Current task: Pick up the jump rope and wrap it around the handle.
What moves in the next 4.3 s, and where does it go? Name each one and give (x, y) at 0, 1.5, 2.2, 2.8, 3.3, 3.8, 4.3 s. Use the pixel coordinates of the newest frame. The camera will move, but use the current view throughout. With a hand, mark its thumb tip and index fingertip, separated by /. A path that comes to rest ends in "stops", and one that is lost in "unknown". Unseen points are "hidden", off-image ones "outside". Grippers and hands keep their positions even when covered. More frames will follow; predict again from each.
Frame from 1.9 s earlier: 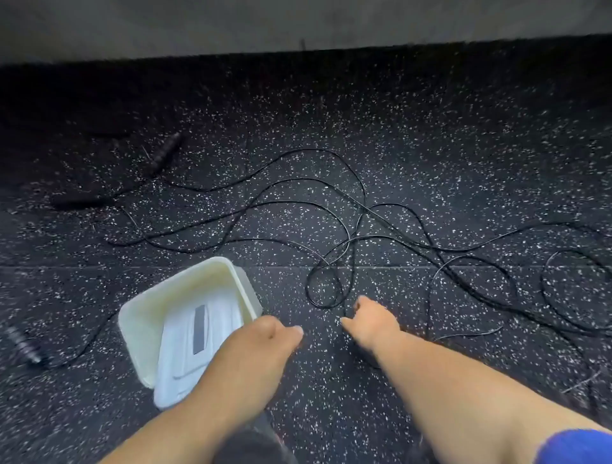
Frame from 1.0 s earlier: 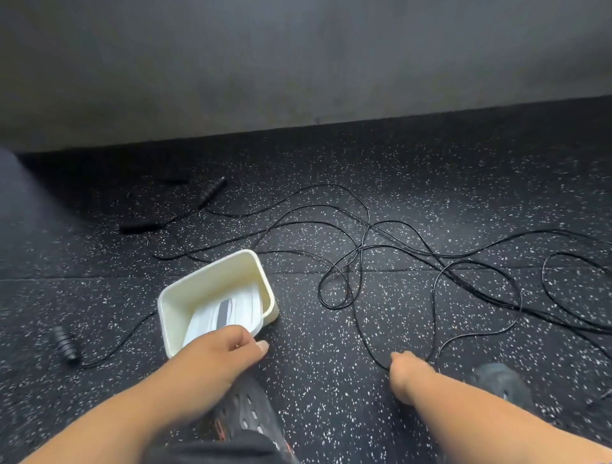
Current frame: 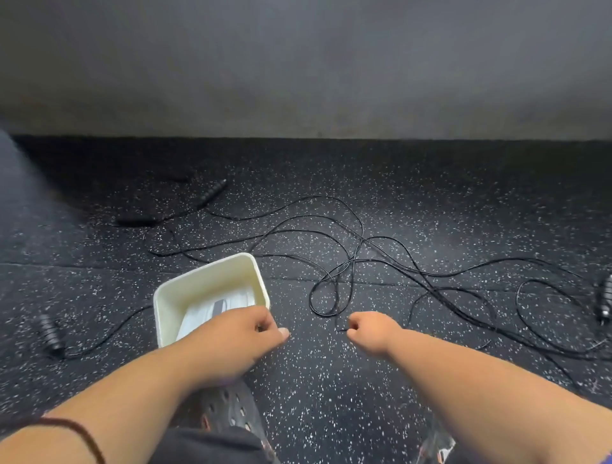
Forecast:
black jump rope with foam handles: (346, 327) (350, 150) (346, 195) (374, 140) (412, 142) (441, 255) (367, 62)
left hand: (289, 327)/(268, 339) (374, 264)/(343, 229) (380, 226)/(373, 267) outside (304, 110)/(313, 126) outside/(565, 380) unknown
right hand: (352, 330)/(355, 334) (468, 178)/(421, 233) (544, 123)/(493, 149) (478, 203)/(372, 292) (539, 142)/(525, 233) (483, 178)/(601, 191) (519, 193)/(442, 137)

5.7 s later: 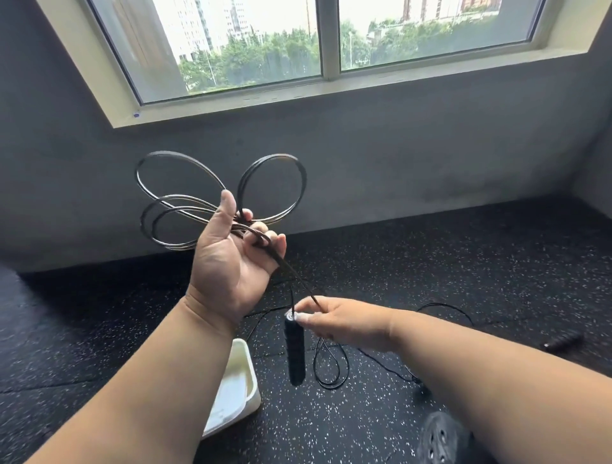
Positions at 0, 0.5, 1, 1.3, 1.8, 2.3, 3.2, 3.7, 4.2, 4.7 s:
black jump rope with foam handles: (253, 230) (297, 267) (325, 327) (305, 318) (270, 292) (303, 346) (324, 368) (301, 341) (304, 327) (315, 325)
left hand: (228, 192)/(248, 217) (287, 252)/(317, 251) (346, 332)/(345, 316) (319, 296)/(317, 291) (265, 252)/(274, 239) (306, 361)/(319, 326) (329, 361)/(336, 344) (298, 314)/(307, 302) (299, 308)/(306, 301) (321, 353)/(310, 337)
right hand: (294, 321)/(290, 317) (296, 256)/(298, 280) (324, 230)/(299, 244) (326, 227)/(307, 252) (305, 323)/(300, 340) (317, 236)/(299, 237) (356, 198)/(330, 207) (291, 313)/(280, 311) (296, 344)/(298, 341) (328, 312)/(321, 313)

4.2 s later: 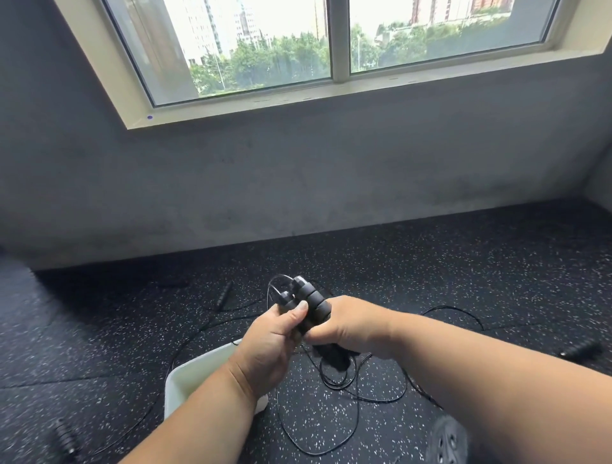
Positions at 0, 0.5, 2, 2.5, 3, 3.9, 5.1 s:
black jump rope with foam handles: (316, 325) (326, 324) (338, 330) (268, 304) (329, 336) (338, 368) (308, 364)
left hand: (310, 306)/(317, 300) (333, 351)/(321, 336) (317, 356)/(318, 328) (265, 313)/(262, 296) (320, 370)/(341, 331) (306, 385)/(351, 339) (287, 378)/(311, 339)
right hand: (308, 341)/(309, 339) (340, 311)/(332, 312) (327, 297)/(352, 296) (307, 349)/(312, 353) (326, 310)/(337, 317) (320, 337)/(329, 333) (308, 346)/(320, 341)

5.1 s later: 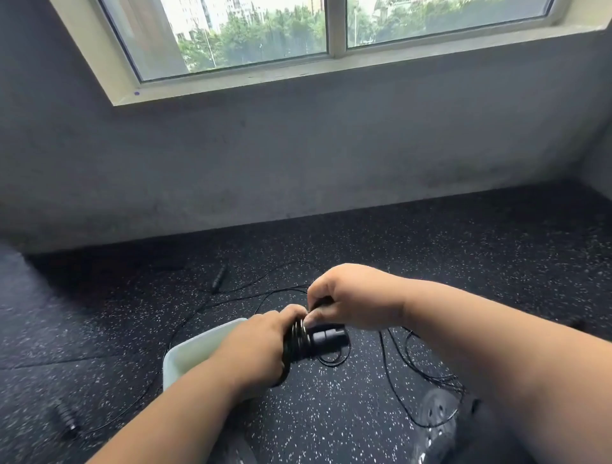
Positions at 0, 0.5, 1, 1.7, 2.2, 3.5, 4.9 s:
black jump rope with foam handles: (304, 340) (303, 307) (304, 311) (311, 355) (321, 339) (330, 350) (266, 303)
left hand: (283, 353)/(307, 316) (312, 339)/(306, 288) (326, 349)/(311, 285) (297, 366)/(326, 327) (324, 367)/(317, 293) (331, 379)/(339, 324) (291, 306)/(277, 299)
right hand: (304, 322)/(316, 317) (312, 288)/(313, 300) (308, 305)/(321, 320) (315, 338)/(326, 326) (311, 308)/(319, 308) (315, 313)/(329, 317) (277, 339)/(270, 334)

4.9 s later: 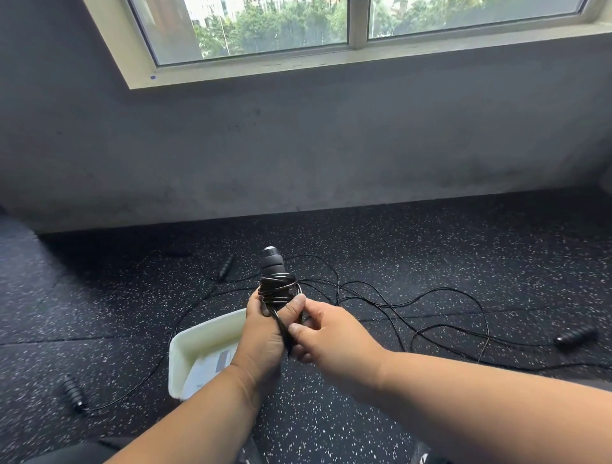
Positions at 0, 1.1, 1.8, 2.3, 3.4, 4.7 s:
black jump rope with foam handles: (278, 295) (260, 298) (266, 311) (265, 314) (274, 296) (261, 323)
left hand: (304, 299)/(289, 291) (298, 297)/(281, 299) (302, 308)/(300, 313) (299, 331)/(298, 331) (295, 315)/(302, 315) (289, 318)/(267, 321)
right hand: (289, 331)/(281, 326) (301, 324)/(293, 325) (302, 333)/(301, 336) (285, 341)/(290, 341) (311, 294)/(319, 304) (292, 346)/(293, 353)

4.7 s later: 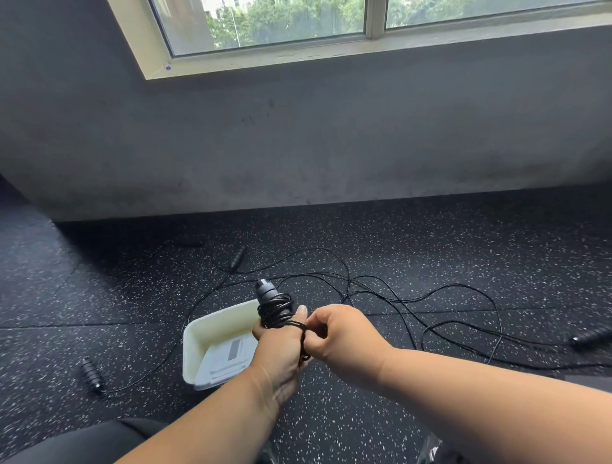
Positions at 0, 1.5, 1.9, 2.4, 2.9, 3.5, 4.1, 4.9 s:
black jump rope with foam handles: (277, 312) (276, 291) (273, 287) (271, 284) (272, 283) (280, 284) (278, 284) (275, 284)
left hand: (305, 307)/(282, 311) (305, 314)/(276, 282) (300, 310)/(282, 278) (301, 290)/(282, 279) (296, 280)/(304, 275) (296, 278)/(311, 276) (291, 275)/(293, 273) (280, 271)/(298, 282)
right hand: (309, 334)/(310, 342) (301, 318)/(302, 326) (301, 313)/(297, 321) (298, 318)/(297, 325) (305, 321)/(300, 300) (309, 292)/(304, 282) (298, 307)/(297, 306) (291, 332)/(299, 296)

